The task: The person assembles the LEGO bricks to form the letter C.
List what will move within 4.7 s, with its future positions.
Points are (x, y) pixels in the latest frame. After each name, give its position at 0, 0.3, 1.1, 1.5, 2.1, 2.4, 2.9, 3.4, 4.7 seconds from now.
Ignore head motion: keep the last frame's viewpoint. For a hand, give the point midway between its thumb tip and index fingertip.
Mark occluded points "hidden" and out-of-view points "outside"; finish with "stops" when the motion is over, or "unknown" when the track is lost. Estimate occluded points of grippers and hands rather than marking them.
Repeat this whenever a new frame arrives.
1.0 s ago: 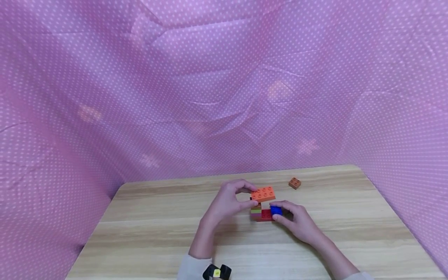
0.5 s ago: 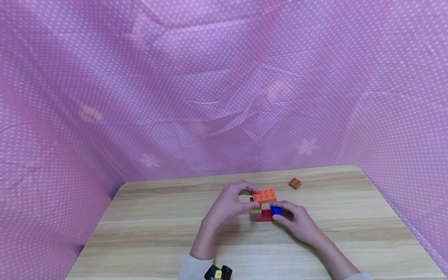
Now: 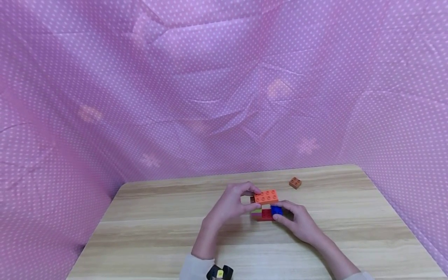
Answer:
small brown 2x2 LEGO brick: (295, 183) (295, 183) (295, 183) (295, 183) (295, 183) (298, 177) (297, 179) (295, 182) (281, 202)
right hand: (269, 209) (268, 209) (268, 209) (269, 210) (286, 186) (295, 176) (293, 178) (290, 180) (271, 202)

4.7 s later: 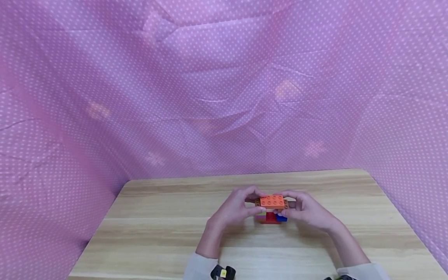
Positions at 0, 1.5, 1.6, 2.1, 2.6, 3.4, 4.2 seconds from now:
orange 2x4 LEGO brick: (272, 201) (271, 201) (271, 201) (272, 200) (272, 200) (272, 200) (270, 189)
small brown 2x2 LEGO brick: (286, 205) hidden hidden (284, 203) (285, 202) (285, 201) (280, 194)
left hand: (263, 203) (262, 203) (262, 203) (262, 203) (263, 203) (262, 203) (260, 193)
right hand: (275, 204) (272, 198) (272, 199) (271, 204) (270, 203) (271, 202) (269, 193)

